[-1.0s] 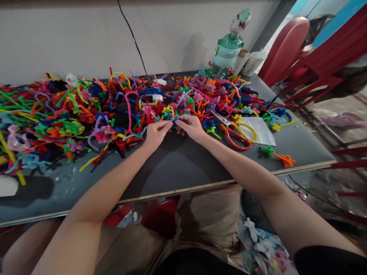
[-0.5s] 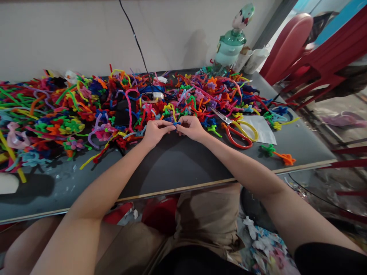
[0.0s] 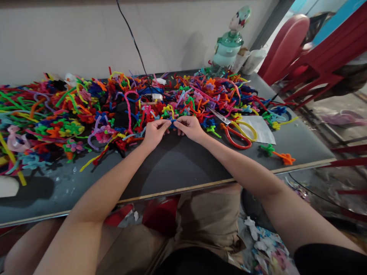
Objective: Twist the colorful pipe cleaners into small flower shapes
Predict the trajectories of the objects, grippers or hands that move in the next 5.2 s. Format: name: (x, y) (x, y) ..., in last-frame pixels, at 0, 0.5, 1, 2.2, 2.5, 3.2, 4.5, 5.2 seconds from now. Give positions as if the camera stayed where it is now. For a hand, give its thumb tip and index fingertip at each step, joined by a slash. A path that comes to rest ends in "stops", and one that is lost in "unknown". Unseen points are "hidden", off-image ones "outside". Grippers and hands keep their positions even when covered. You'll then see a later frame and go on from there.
right hand: (172, 122)/(174, 128) (173, 126)/(176, 131) (172, 124)/(175, 125) (172, 122)/(174, 122) (174, 122)/(173, 120) (172, 123)/(174, 125) (175, 121)/(174, 121) (175, 122)/(170, 121)

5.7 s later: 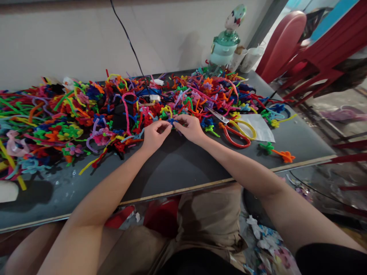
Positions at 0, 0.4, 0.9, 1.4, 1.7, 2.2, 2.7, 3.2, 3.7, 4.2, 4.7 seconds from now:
right hand: (172, 123)/(172, 123) (171, 123)/(171, 123) (170, 128)/(171, 127) (173, 129)/(175, 128) (173, 126)/(171, 124) (172, 122)/(169, 121) (173, 128)/(171, 128) (174, 125)/(172, 124) (173, 124)/(170, 128) (171, 125)/(170, 129) (172, 125)/(171, 132)

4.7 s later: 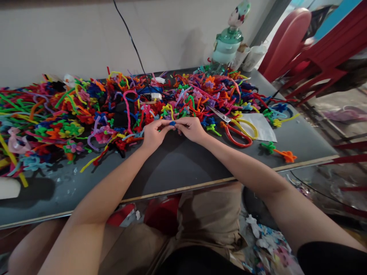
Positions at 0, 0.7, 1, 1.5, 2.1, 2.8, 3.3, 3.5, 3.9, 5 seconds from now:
left hand: (174, 125)/(173, 124) (174, 123)/(171, 115) (173, 122)/(171, 120) (173, 124)/(172, 123) (172, 124)/(172, 124) (172, 124)/(171, 125) (173, 125)/(172, 125) (172, 129)/(172, 129) (174, 126)/(173, 125) (172, 123)/(171, 124)
right hand: (174, 124)/(173, 130) (174, 122)/(169, 122) (173, 123)/(170, 120) (176, 123)/(172, 121) (175, 122)/(172, 121) (173, 121)/(169, 122) (176, 124)/(171, 123) (177, 125)/(167, 124) (176, 124)/(172, 119) (173, 121)/(169, 119)

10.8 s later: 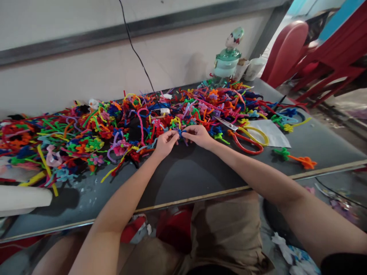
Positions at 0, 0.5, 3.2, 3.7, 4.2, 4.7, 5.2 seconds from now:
blue pipe cleaner flower: (180, 133) (180, 130) (182, 128) stops
tangled clump of multicolored pipe cleaners: (84, 145) (84, 145) hidden (107, 102) stops
left hand: (180, 134)/(178, 139) (177, 131)/(177, 130) unknown
right hand: (180, 134)/(181, 136) (182, 135)/(180, 133) (181, 129)/(183, 130) (181, 129)/(182, 130) (183, 125)/(182, 126) (183, 126)/(183, 130) (182, 129)/(183, 129)

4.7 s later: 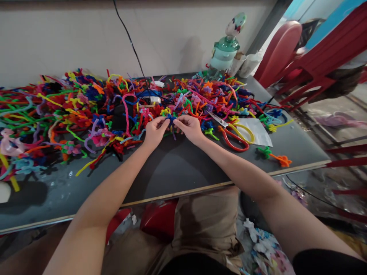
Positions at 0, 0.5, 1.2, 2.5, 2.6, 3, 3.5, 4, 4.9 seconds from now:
left hand: (170, 120)/(171, 120) (171, 123)/(172, 122) (172, 122)/(172, 123) (172, 123)/(172, 124) (172, 122)/(172, 124) (174, 123)/(172, 129) (170, 122)/(171, 119) stops

